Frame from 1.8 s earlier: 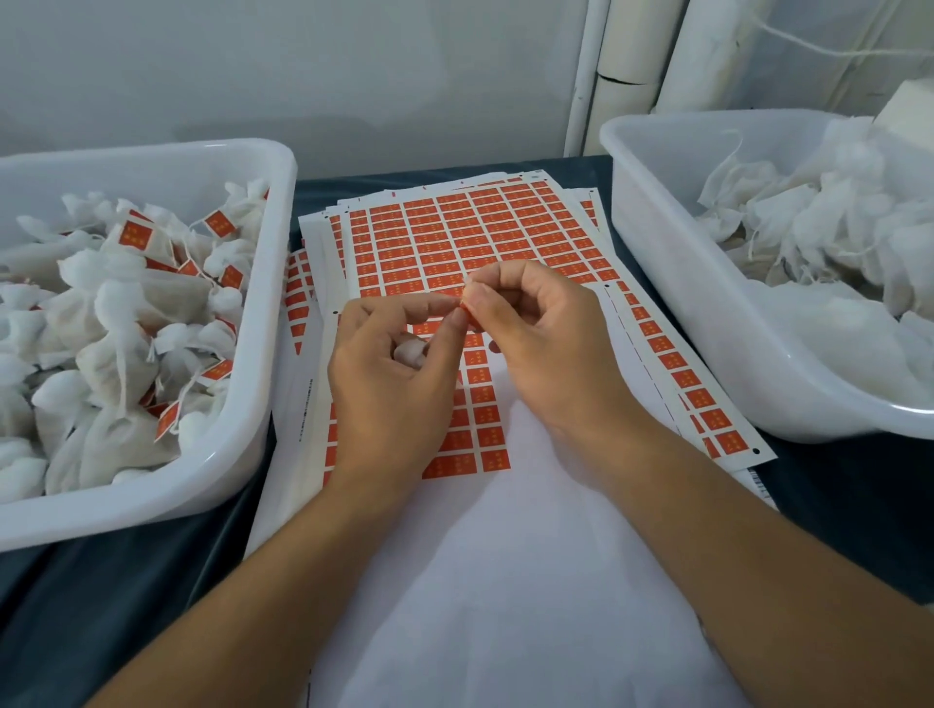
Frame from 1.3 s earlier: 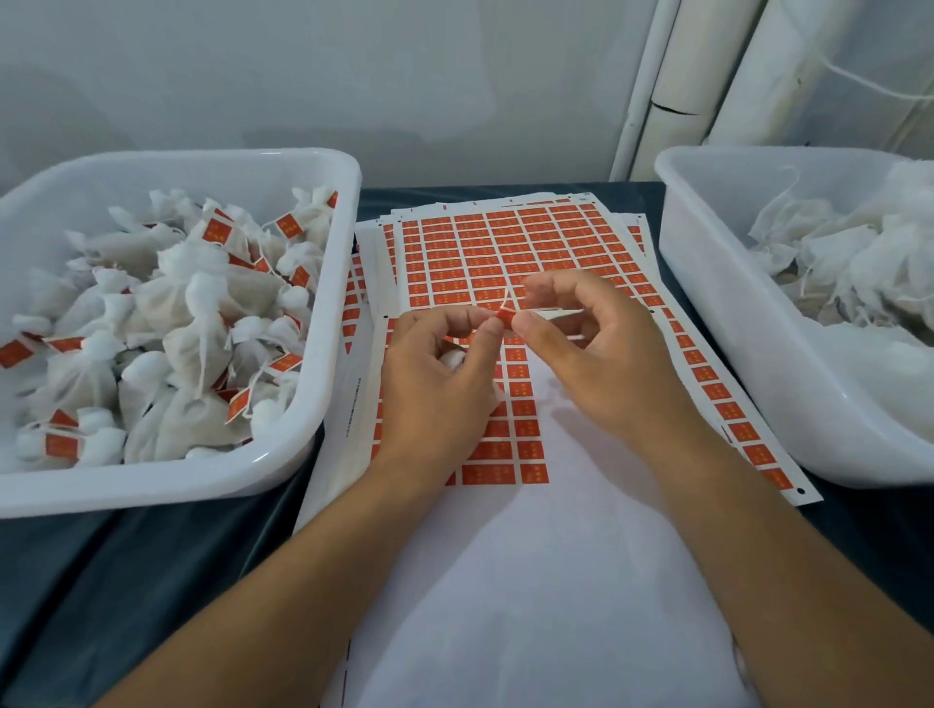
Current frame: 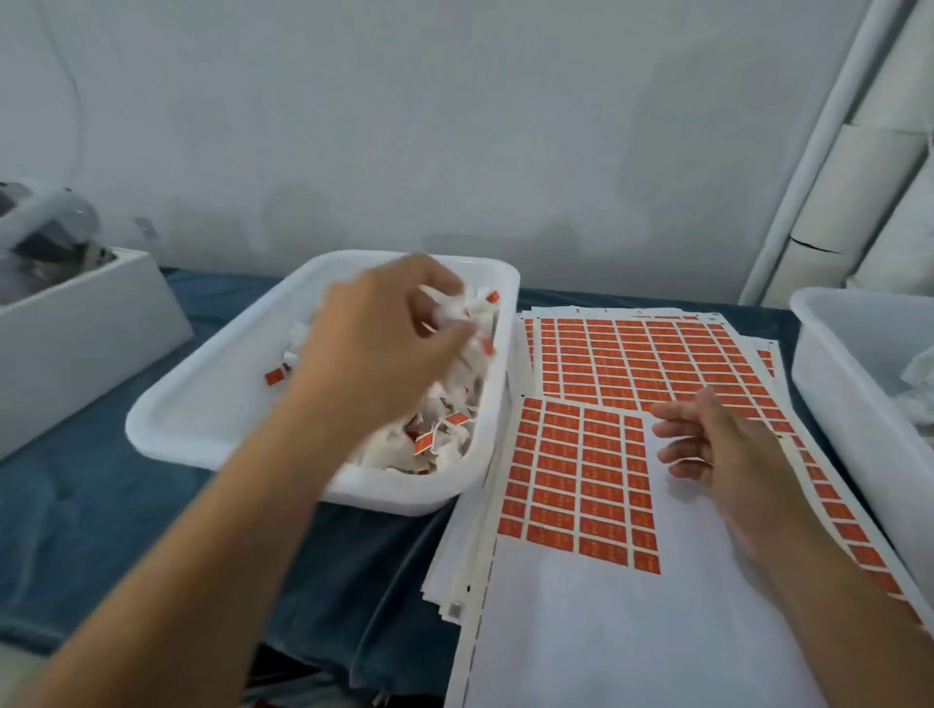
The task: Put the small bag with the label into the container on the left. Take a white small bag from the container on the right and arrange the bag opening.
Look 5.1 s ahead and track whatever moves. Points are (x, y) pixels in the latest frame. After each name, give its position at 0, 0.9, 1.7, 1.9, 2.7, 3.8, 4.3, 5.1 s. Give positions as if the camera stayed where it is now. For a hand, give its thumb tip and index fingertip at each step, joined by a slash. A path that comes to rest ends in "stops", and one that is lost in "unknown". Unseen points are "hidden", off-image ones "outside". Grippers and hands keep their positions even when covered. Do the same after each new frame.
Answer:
small white drawstring bag: hidden hidden hidden hidden hidden (628, 402) (650, 455) (635, 458)
left hand: (468, 321)/(461, 295) (693, 451)/(687, 451) (617, 438)/(613, 420) (617, 436)/(615, 419) (617, 435)/(615, 418) (621, 387)/(613, 419) (647, 428)/(639, 445) (673, 472)/(640, 475)
right hand: (709, 386)/(659, 403) (695, 410)/(669, 431) (933, 264)/(915, 285) (914, 356)/(916, 371) (923, 314)/outside (672, 359)/(671, 346) (638, 398)/(632, 400) (700, 356)/(681, 374)

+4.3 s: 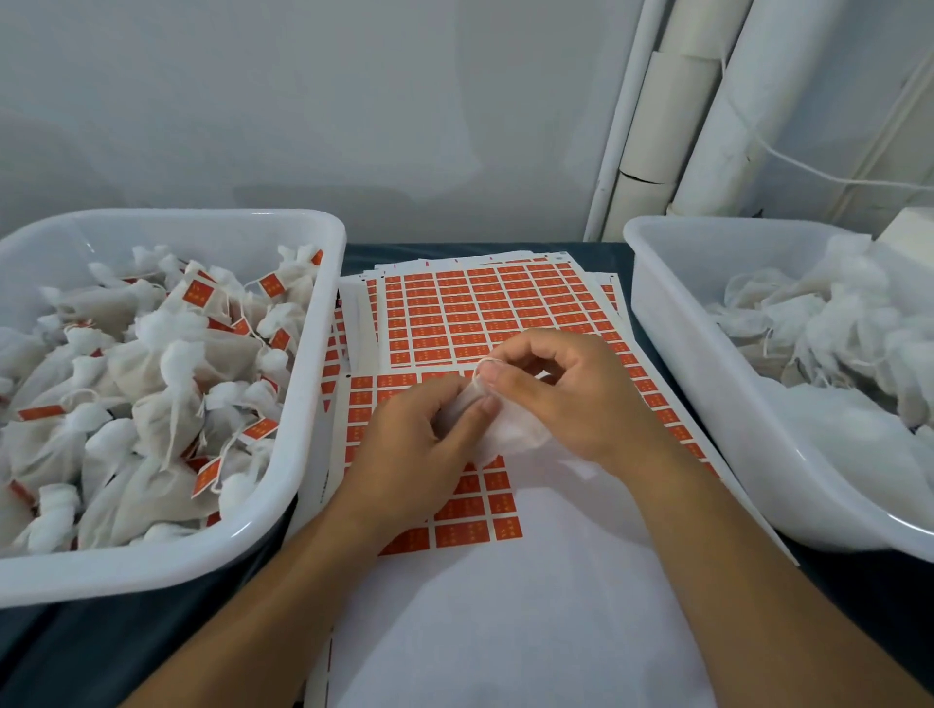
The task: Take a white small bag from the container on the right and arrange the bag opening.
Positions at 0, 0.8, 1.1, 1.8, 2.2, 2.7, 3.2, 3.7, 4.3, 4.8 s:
small white drawstring bag: (504, 425) (487, 431) (491, 428) (455, 384) (436, 359) (459, 371) (453, 378) (467, 429) (488, 439) (479, 421)
left hand: (495, 396)/(492, 415) (526, 442)/(497, 448) (531, 446)/(497, 453) (457, 366)/(517, 396) (415, 350)/(472, 352) (484, 379)/(489, 375) (472, 409)/(472, 402) (498, 416)/(498, 427) (457, 405)/(472, 462) (442, 398)/(472, 451)
right hand: (484, 361)/(478, 364) (542, 302)/(525, 326) (543, 302)/(521, 318) (509, 330)/(472, 343) (452, 389)/(428, 406) (510, 341)/(485, 345) (504, 334)/(482, 343) (460, 394)/(449, 401) (463, 394)/(440, 384) (467, 402)/(451, 380)

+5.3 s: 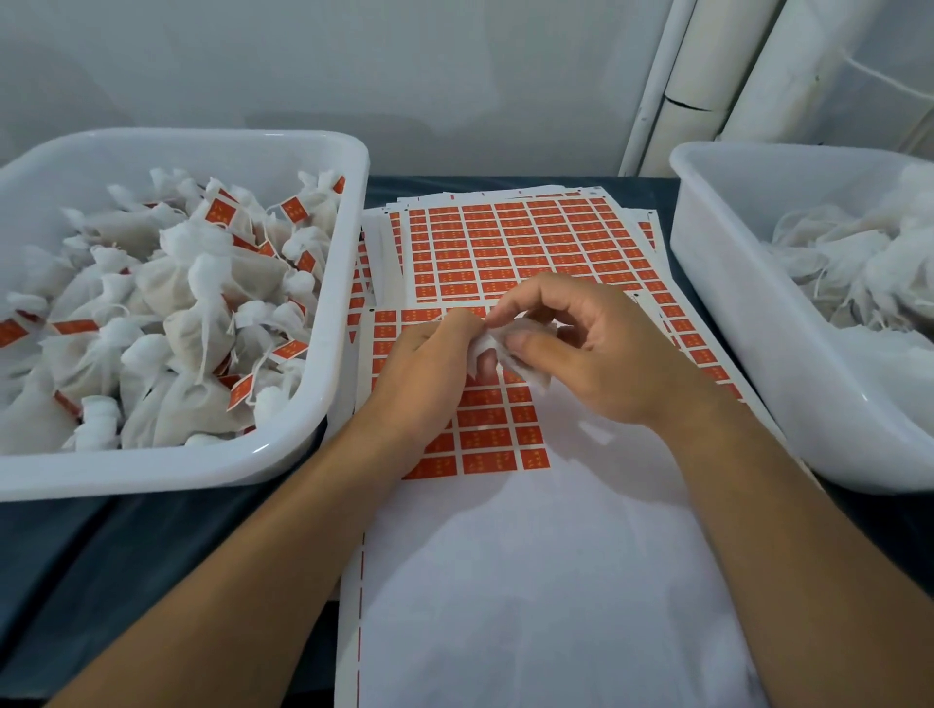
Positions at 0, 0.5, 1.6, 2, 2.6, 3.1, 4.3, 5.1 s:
small white drawstring bag: (511, 350) (499, 353) (521, 329) (518, 328) (514, 340) (517, 337) (501, 333) (517, 337)
left hand: (462, 312)/(503, 370) (449, 308)/(497, 331) (523, 316)/(538, 335) (504, 288)/(508, 291) (495, 280)/(499, 296) (499, 311)/(500, 295) (474, 294)/(484, 310) (484, 295)/(489, 311)
right hand: (501, 329)/(482, 315) (485, 359)/(479, 317) (520, 296)/(508, 293) (518, 278)/(502, 284) (519, 295)/(494, 309) (512, 293)/(492, 302) (506, 283)/(495, 284) (521, 284)/(512, 299)

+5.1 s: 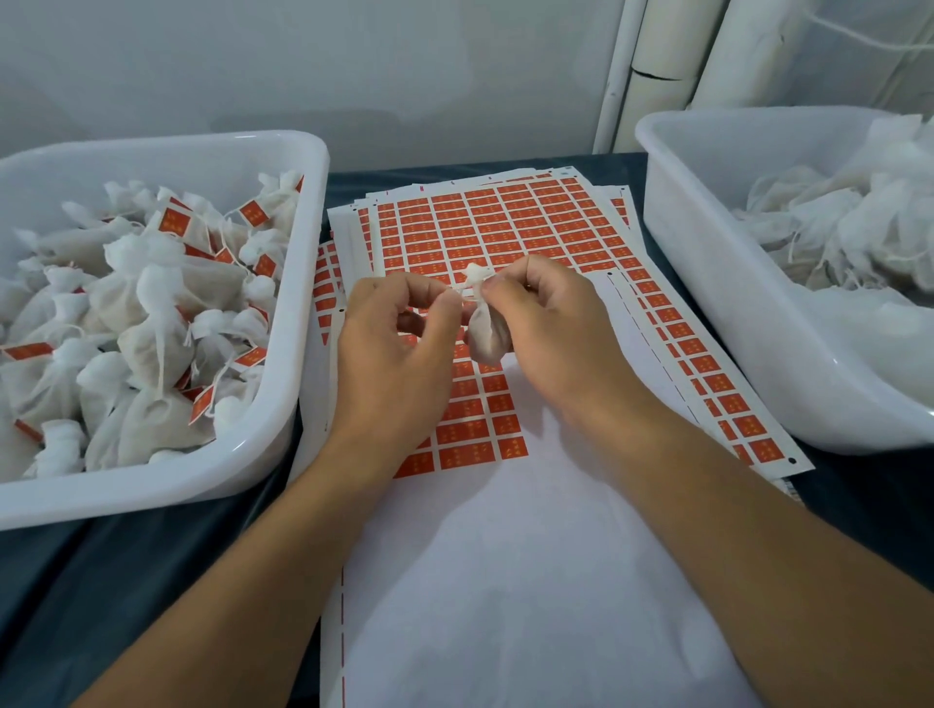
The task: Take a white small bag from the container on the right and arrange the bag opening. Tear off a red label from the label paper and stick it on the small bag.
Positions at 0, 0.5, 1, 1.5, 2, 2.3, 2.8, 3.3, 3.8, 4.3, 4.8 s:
small white drawstring bag: (486, 326) (437, 349) (451, 349) (449, 366) (468, 351) (472, 340) (475, 353) (489, 339) (489, 350) (475, 355) (498, 405)
left hand: (448, 285)/(453, 302) (402, 296)/(435, 286) (411, 292)/(432, 303) (419, 288)/(442, 304) (393, 275)/(416, 288) (398, 271)/(421, 283) (408, 273)/(437, 288) (400, 272)/(426, 285) (400, 278)/(419, 291) (386, 486)/(373, 499) (316, 536)/(321, 504)
right hand: (486, 271)/(478, 287) (435, 314)/(446, 305) (431, 354)/(450, 319) (426, 365)/(415, 311) (431, 354)/(437, 323) (428, 347)/(444, 282) (433, 348)/(432, 307) (436, 345)/(439, 328) (445, 319)/(460, 309) (438, 362)/(447, 321) (450, 350)/(465, 348)

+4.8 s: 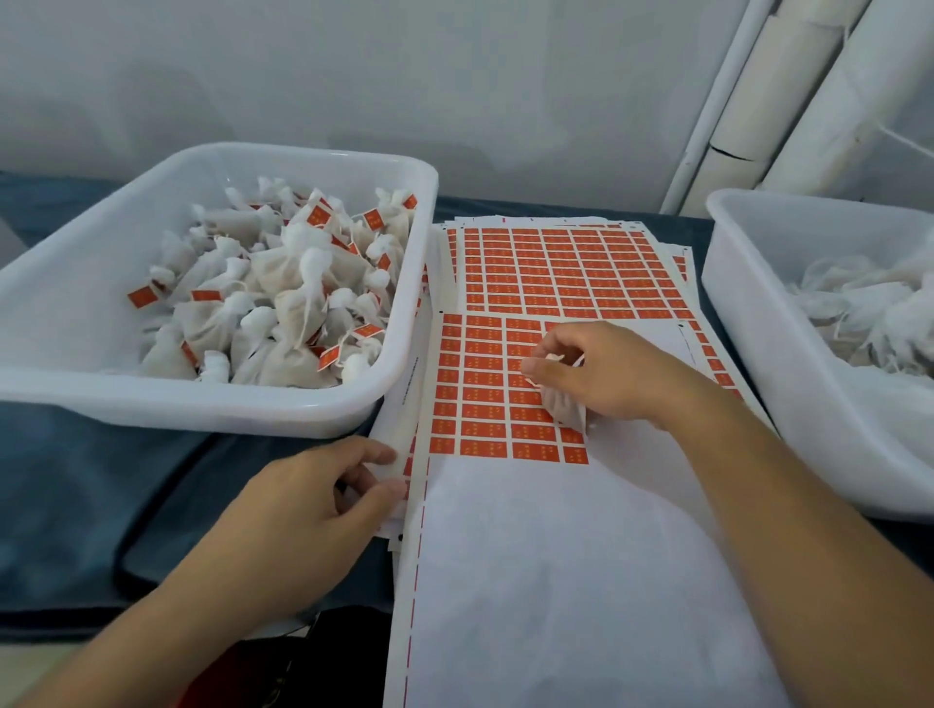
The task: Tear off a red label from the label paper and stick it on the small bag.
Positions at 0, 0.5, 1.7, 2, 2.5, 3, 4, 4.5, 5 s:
small white drawstring bag: (563, 400) (560, 396) (512, 372) (512, 372) (512, 372) (512, 372) (561, 365) (547, 362) (540, 364)
red label: (473, 448) (473, 448) (473, 448) (483, 434) (469, 431) (530, 362) (592, 289) (558, 309) (552, 320)
partly used sheet of red labels: (581, 472) (594, 469) (608, 477) (613, 476) (608, 477) (594, 469) stops
left hand: (399, 476)/(401, 456) (440, 481)/(431, 452) (470, 434)/(477, 446) (467, 442)/(480, 448) (465, 445)/(475, 452) (448, 446)/(434, 406) (540, 342)/(532, 314) (534, 337)/(526, 314) (531, 334)/(527, 314)
right hand: (519, 357)/(530, 359) (541, 312)/(563, 338) (514, 374)/(524, 360) (463, 465)/(470, 418) (467, 433)/(479, 432) (563, 335)/(545, 372) (612, 277)/(591, 287) (558, 307)/(557, 304) (548, 323)/(549, 329)

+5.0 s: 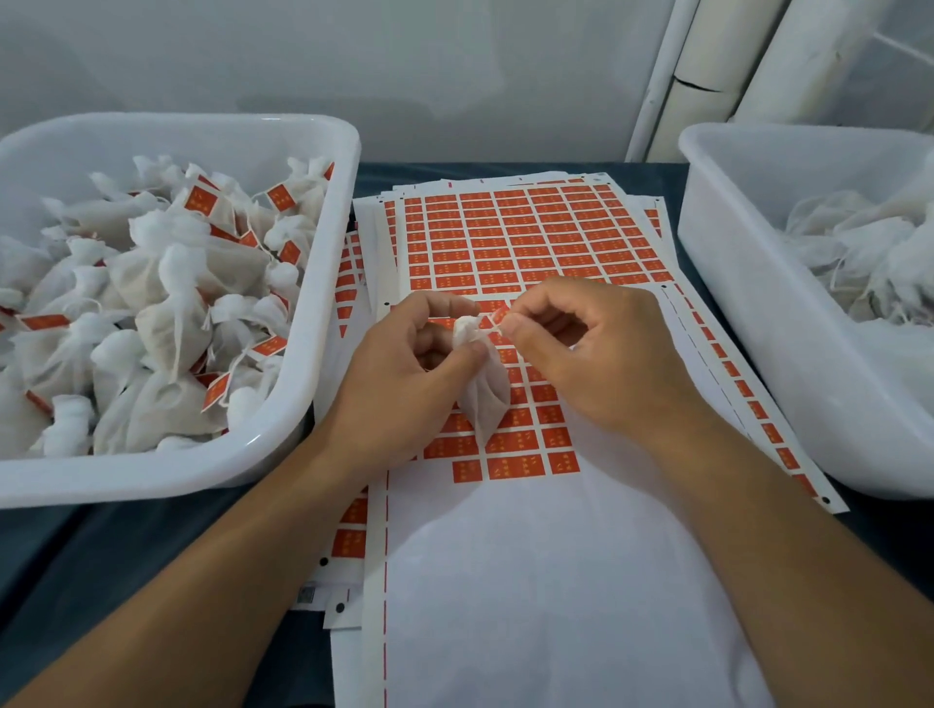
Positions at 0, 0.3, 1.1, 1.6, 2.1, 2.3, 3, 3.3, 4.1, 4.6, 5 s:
small white drawstring bag: (485, 384) (489, 385) (465, 362) (475, 370) (470, 373) (474, 410) (480, 430) (482, 430) (480, 439) (461, 432) (454, 434)
red label: (499, 315) (503, 315) (540, 288) (538, 287) (553, 275) (538, 277) (526, 272) (546, 268) (532, 310) (523, 334) (534, 297)
left hand: (483, 327)/(476, 301) (494, 333)/(492, 319) (497, 319)/(487, 326) (466, 287)/(496, 316) (462, 296)/(476, 326) (500, 311)/(495, 332) (498, 333)/(536, 316) (498, 339)/(535, 318) (493, 351)/(529, 322) (486, 312)/(507, 305) (479, 321)/(468, 299)
right hand: (502, 312)/(504, 318) (506, 306)/(512, 313) (549, 266)/(550, 275) (548, 264)/(553, 272) (568, 247)/(569, 259) (551, 260)/(554, 269) (554, 267)/(540, 269) (576, 243)/(555, 258) (560, 254)/(536, 307) (515, 332)/(501, 308) (532, 292)/(535, 280)

